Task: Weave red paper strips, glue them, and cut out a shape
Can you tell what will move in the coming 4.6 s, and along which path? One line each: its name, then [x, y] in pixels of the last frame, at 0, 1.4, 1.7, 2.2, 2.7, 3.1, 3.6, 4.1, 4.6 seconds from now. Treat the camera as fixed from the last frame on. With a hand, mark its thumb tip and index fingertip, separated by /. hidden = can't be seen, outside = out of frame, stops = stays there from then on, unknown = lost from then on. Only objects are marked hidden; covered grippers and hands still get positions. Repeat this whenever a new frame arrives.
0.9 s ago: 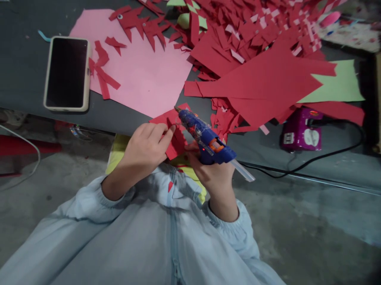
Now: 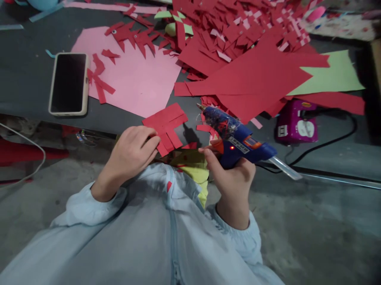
blue hot glue gun: [235, 138] [229, 140] [226, 139] [223, 139] [223, 139] [225, 140] [227, 142] [219, 145] [203, 142]
woven red paper strips: [167, 127] [164, 125] [164, 125] [163, 124] [163, 123] [163, 123] [164, 118] [169, 122] [168, 121]
left hand: [156, 148]/[159, 142] [160, 146]/[163, 131] [164, 155]/[167, 139] [163, 160]/[170, 144] [164, 165]/[176, 146] [168, 157]/[167, 136] [180, 144]/[168, 118] [167, 125]/[160, 127] [163, 120]/[157, 122]
right hand: [204, 150]/[206, 151] [203, 152]/[203, 152] [201, 151]/[200, 153] [201, 150]/[198, 154] [202, 151]/[198, 154] [203, 152]/[201, 155] [205, 153]/[204, 157] [204, 156]/[205, 163] [189, 153]/[196, 170]

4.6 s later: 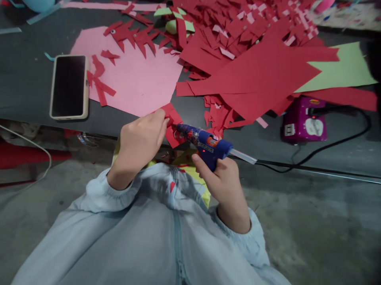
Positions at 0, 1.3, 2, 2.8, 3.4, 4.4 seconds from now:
blue hot glue gun: [207, 143] [204, 140] [208, 140] [206, 141] [215, 143] [229, 141]
left hand: [166, 122]/[159, 124] [161, 120]/[158, 121] [162, 122]/[159, 121] [162, 123]/[160, 123] [164, 126]/[161, 126] [172, 148]/[172, 129]
right hand: [193, 155]/[200, 172] [190, 154]/[201, 171] [192, 156]/[204, 173] [192, 157]/[207, 174] [199, 159]/[209, 174] [208, 156]/[212, 166]

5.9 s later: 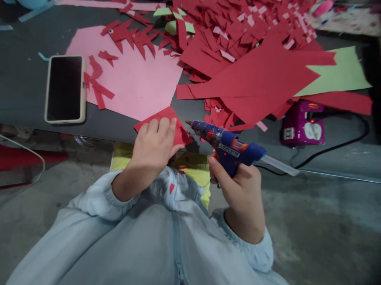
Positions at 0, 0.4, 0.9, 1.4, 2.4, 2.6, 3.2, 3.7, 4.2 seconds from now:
blue hot glue gun: [227, 145] [228, 145] [232, 147] [233, 148] [239, 146] [244, 143] [262, 155] [268, 149] [245, 142]
woven red paper strips: [167, 123] [167, 127] [166, 127] [167, 125] [172, 131] [174, 136] [163, 137] [182, 167] [185, 169]
left hand: [178, 147]/[172, 121] [177, 164]/[180, 139] [180, 157]/[178, 132] [177, 156]/[172, 131] [163, 131]/[167, 123] [167, 128]/[182, 118] [170, 125]/[167, 125] [186, 164]/[181, 169] [184, 156]/[178, 160]
right hand: [208, 159]/[212, 170] [208, 159]/[210, 166] [211, 161]/[214, 173] [212, 161]/[217, 176] [214, 159]/[218, 170] [219, 155]/[224, 166] [236, 162]/[237, 165] [261, 163]/[273, 149] [241, 151]/[260, 143]

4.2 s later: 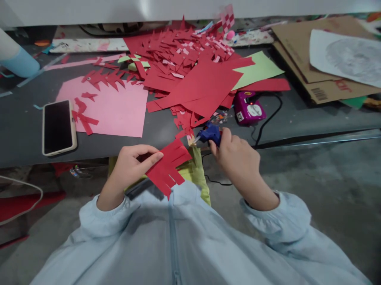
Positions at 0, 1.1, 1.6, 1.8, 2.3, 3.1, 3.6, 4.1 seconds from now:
blue hot glue gun: [211, 134] [202, 135] stops
woven red paper strips: [167, 165] [177, 161] [168, 156] [168, 155] [172, 163] [164, 168] [158, 164] [156, 166]
left hand: [162, 155]/[160, 160] [168, 152]/[168, 154] [163, 151]/[161, 151] [165, 153]/[162, 154] [169, 161]/[165, 163] [159, 166]/[158, 171] [151, 165]/[152, 171] [151, 165]/[150, 172]
right hand: [213, 142]/[225, 132] [184, 138]/[183, 144] [168, 137]/[178, 144] [167, 137]/[179, 143] [161, 153]/[166, 144] [167, 149]/[172, 151] [154, 170]/[155, 159] [152, 165]/[159, 161]

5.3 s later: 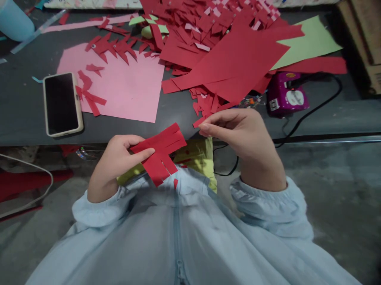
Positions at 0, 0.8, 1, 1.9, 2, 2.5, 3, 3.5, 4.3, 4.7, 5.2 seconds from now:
woven red paper strips: [159, 153] [164, 146] [158, 145] [170, 138] [171, 136] [170, 136] [169, 136] [167, 132] [170, 134] stops
left hand: [155, 151]/[151, 156] [159, 146]/[155, 146] [154, 146]/[150, 146] [166, 146]/[162, 144] [169, 148]/[163, 144] [170, 147]/[163, 142] [170, 145]/[164, 142] [167, 140]/[163, 135] [168, 143]/[164, 135] [170, 143]/[165, 136] [180, 149]/[174, 139]
right hand: [196, 128]/[201, 130] [168, 153]/[170, 150] [182, 139]/[186, 141] [174, 133]/[186, 144] [176, 131]/[186, 142] [177, 131]/[184, 143] [169, 144]/[177, 151] [172, 141]/[176, 148] [172, 141]/[179, 145] [171, 143]/[177, 146] [176, 137]/[183, 145]

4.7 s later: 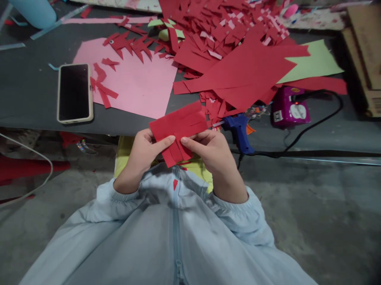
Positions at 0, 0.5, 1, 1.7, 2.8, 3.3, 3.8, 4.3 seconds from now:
woven red paper strips: [179, 131] [179, 133] [180, 133] [197, 153] [183, 142] [183, 140] [180, 145] [177, 148]
left hand: [177, 139]/[172, 133] [187, 146]/[180, 137] [186, 146]/[182, 140] [166, 128]/[168, 153] [172, 136]/[169, 140] [171, 134]/[168, 138] [177, 138]/[170, 139] [164, 121]/[166, 130]
right hand: [179, 139]/[183, 144] [185, 133]/[189, 143] [186, 133]/[190, 143] [210, 151]/[204, 153] [194, 139]/[195, 146] [213, 124]/[197, 133] [190, 150]/[194, 151] [188, 152]/[195, 154]

